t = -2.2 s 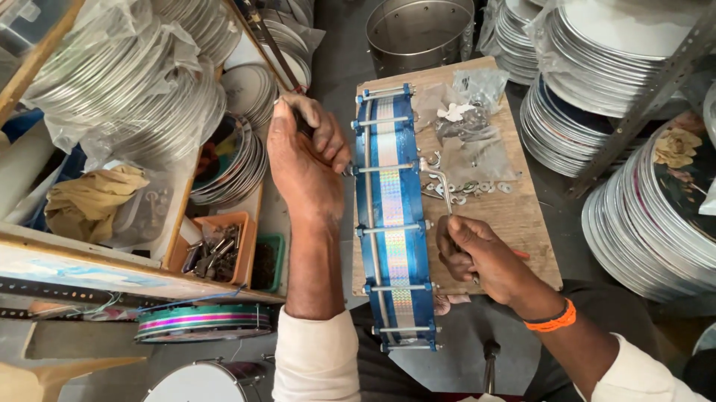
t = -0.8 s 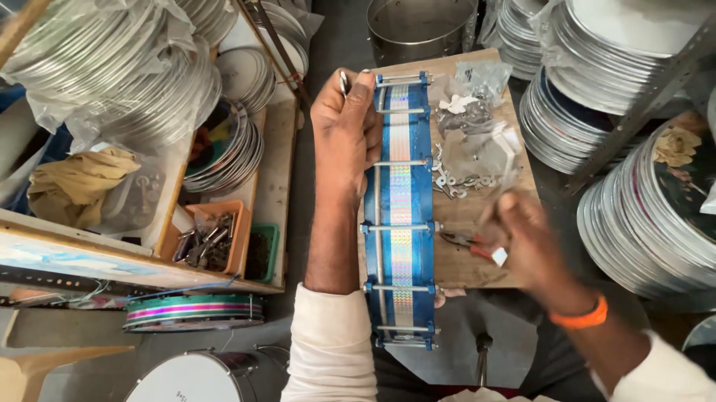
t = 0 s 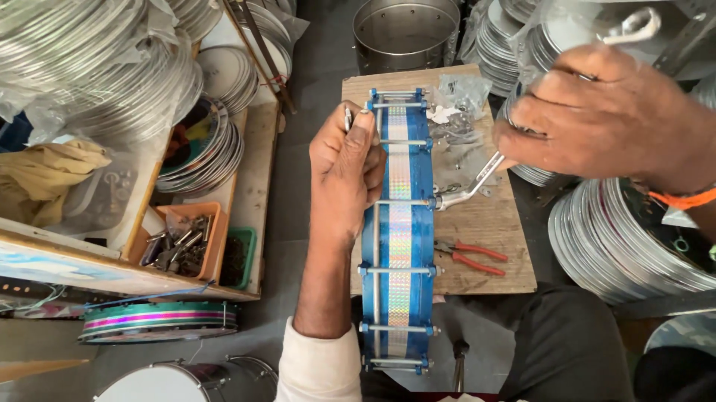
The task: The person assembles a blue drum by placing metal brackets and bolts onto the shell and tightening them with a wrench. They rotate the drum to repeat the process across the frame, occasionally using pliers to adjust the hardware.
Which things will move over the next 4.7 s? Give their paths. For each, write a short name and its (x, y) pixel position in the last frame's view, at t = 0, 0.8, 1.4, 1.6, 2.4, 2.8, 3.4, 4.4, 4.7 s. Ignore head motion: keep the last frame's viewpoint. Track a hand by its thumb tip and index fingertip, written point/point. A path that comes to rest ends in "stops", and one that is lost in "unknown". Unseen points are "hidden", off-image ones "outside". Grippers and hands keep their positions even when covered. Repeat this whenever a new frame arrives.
blue drum with holographic stripe: (399, 227) (386, 215) (379, 220) (379, 228) (387, 220) (388, 227) (383, 241) (393, 234) (393, 238)
long offset ring wrench: (526, 123) (445, 168) (468, 230) (504, 204) (479, 131) (469, 132) (439, 209) (440, 217) (438, 216)
small steel spanner: (351, 136) (346, 128) (327, 128) (329, 132) (341, 140) (340, 144) (325, 168) (328, 170) (328, 175)
left hand: (362, 115)/(359, 149) (355, 108)/(353, 141) (340, 103)/(345, 137) (342, 112)/(349, 141) (352, 120)/(352, 157) (349, 124)/(356, 155) (330, 146)/(337, 180) (333, 153)/(340, 184) (333, 159)/(341, 188)
right hand: (513, 123)/(499, 117) (440, 171)/(449, 165) (470, 235)/(460, 259) (490, 214)/(512, 198) (469, 142)/(500, 96) (453, 164)/(480, 103) (440, 203)/(421, 196) (448, 221)/(429, 212) (446, 223)/(426, 212)

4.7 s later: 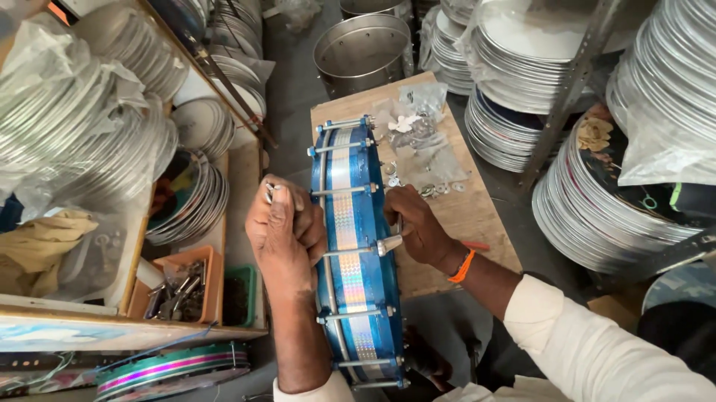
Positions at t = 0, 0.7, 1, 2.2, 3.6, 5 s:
long offset ring wrench: (399, 221) (400, 224) (401, 233) (401, 230) (397, 220) (399, 203)
left hand: (278, 189)/(293, 212) (282, 198)/(298, 213) (287, 205)/(300, 220) (280, 207)/(295, 220) (268, 197)/(286, 216) (275, 196)/(304, 205)
right hand: (402, 226)/(393, 219) (400, 225)/(395, 220) (401, 234)/(398, 226) (398, 232)/(394, 225) (404, 233)/(390, 214) (408, 220)/(394, 201)

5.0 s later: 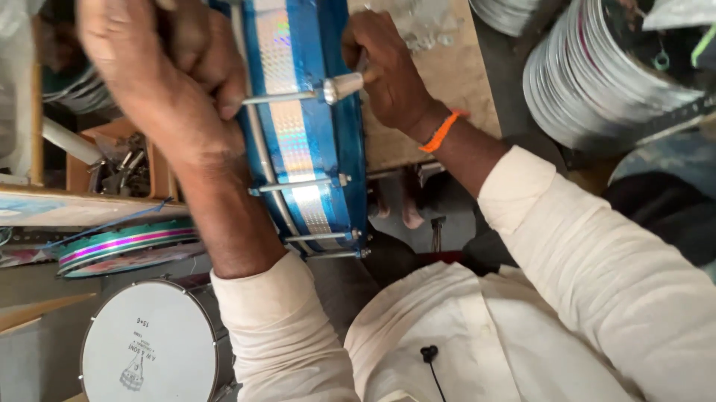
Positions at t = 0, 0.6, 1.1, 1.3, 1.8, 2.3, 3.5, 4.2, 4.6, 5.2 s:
blue drum with holographic stripe: (296, 117) (303, 112) (289, 115) (296, 121) (300, 103) (282, 30) (302, 89) (285, 83) (282, 89) (283, 138)
long offset ring wrench: (362, 58) (363, 55) (356, 41) (363, 44) (367, 51) (368, 81) (358, 82) (352, 84) (377, 158) (370, 150)
small steel spanner: hidden hidden hidden hidden hidden (149, 58) (128, 41) (103, 29) (84, 14) outside
left hand: (112, 4)/(193, 38) (119, 16)/(187, 35) (97, 10)/(148, 22) (107, 12)/(169, 59) (106, 26)/(168, 56) (121, 36)/(171, 66) (97, 11)/(154, 45) outside/(141, 43) outside/(132, 31) outside/(127, 3)
right hand: (372, 81)/(358, 59) (374, 76)/(357, 56) (366, 69)/(348, 47) (370, 66)/(352, 50) (378, 62)/(348, 37) (346, 70)/(356, 68) (351, 85)/(351, 76) (344, 68)/(341, 73) (385, 156)/(395, 191) (382, 130)/(394, 195)

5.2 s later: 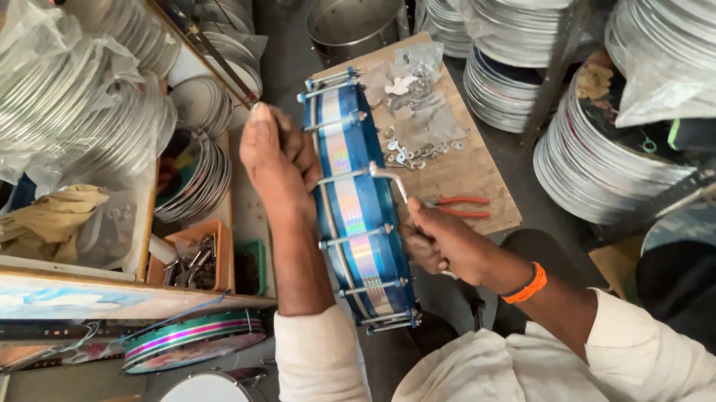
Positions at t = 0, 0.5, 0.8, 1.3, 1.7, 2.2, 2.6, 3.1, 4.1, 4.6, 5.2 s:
blue drum with holographic stripe: (356, 201) (358, 183) (364, 172) (362, 182) (362, 187) (363, 186) (366, 181) (358, 187) (362, 187) (354, 176) (361, 174)
long offset ring wrench: (412, 209) (413, 172) (444, 159) (467, 147) (460, 116) (434, 116) (421, 96) (429, 231) (455, 110) (420, 109) (414, 106)
small steel spanner: (274, 128) (294, 198) (322, 192) (321, 210) (332, 220) (332, 219) (331, 218) (325, 225) (332, 215) stops
left hand: (252, 109)/(279, 131) (318, 188)/(311, 192) (345, 185)/(326, 180) (345, 201)/(325, 199) (350, 208)/(329, 200) (355, 210)/(333, 202) (352, 205)/(330, 197) (345, 214)/(325, 206) (354, 207)/(332, 205) (354, 204)/(329, 196) (354, 203)/(329, 193)
right hand: (420, 194)/(432, 242) (422, 156)/(430, 203) (448, 158)/(449, 195) (457, 162)/(481, 131) (448, 126)/(480, 93) (430, 91)/(447, 85) (432, 125)/(432, 80) (440, 226)/(440, 265) (441, 148)/(425, 127) (415, 111)/(408, 92) (419, 143)/(419, 84)

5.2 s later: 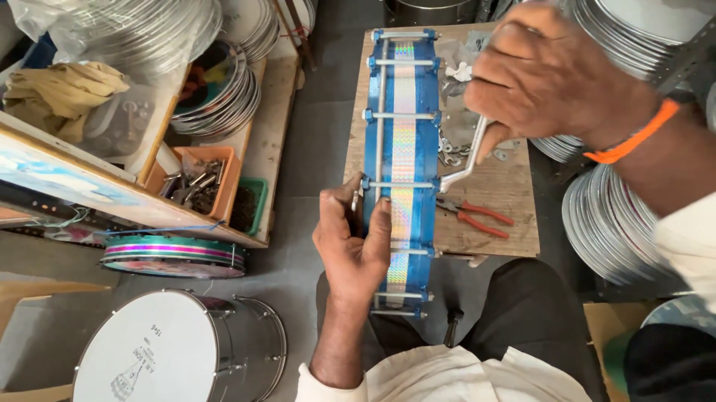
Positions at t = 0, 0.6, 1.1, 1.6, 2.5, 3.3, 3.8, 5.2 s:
blue drum with holographic stripe: (402, 171) (407, 180) (409, 204) (414, 184) (401, 189) (398, 175) (398, 176) (402, 182)
long offset ring wrench: (484, 115) (458, 214) (464, 179) (510, 194) (541, 128) (554, 155) (526, 128) (460, 252)
small steel spanner: (357, 203) (362, 195) (365, 179) (371, 207) (358, 202) (355, 167) (356, 193) (356, 199)
left hand: (385, 200)/(362, 181) (389, 195)/(372, 189) (384, 177)/(374, 161) (400, 212)/(370, 186) (385, 204)/(359, 176) (379, 169)/(356, 144) (380, 195)/(355, 168) (378, 202)/(355, 177)
right hand: (475, 158)/(498, 92) (474, 203)/(451, 241) (479, 154)/(469, 201) (498, 192)/(506, 200) (532, 139)/(574, 123) (564, 162)/(546, 131) (531, 123)/(529, 94) (467, 251)/(453, 297)

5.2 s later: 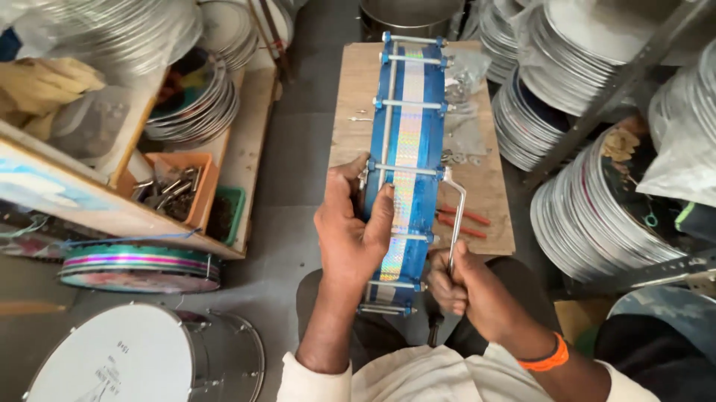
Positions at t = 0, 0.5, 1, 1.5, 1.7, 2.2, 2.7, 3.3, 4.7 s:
blue drum with holographic stripe: (404, 171) (401, 166) (413, 169) (413, 168) (415, 167) (420, 162) (408, 162) (407, 156) (407, 166)
long offset ring wrench: (455, 240) (455, 222) (460, 221) (458, 229) (459, 231) (477, 222) (534, 148) (528, 108) (452, 247)
small steel spanner: (362, 184) (276, 185) (332, 125) (375, 98) (382, 99) (371, 88) (358, 91) (362, 86) (367, 90)
left hand: (383, 187)/(362, 162) (241, 160)/(277, 176) (304, 95)/(332, 115) (372, 52)/(389, 73) (384, 56)/(398, 79) (371, 73)/(385, 64) (363, 78)/(373, 69) (368, 74)/(378, 70) (381, 78)/(386, 70)
right hand: (463, 239)/(448, 284) (465, 231)/(452, 275) (470, 231)/(454, 272) (470, 234)/(454, 278) (469, 236)/(450, 281) (483, 231)/(462, 252) (533, 152)/(588, 127) (517, 119)/(536, 64) (465, 248)/(450, 282)

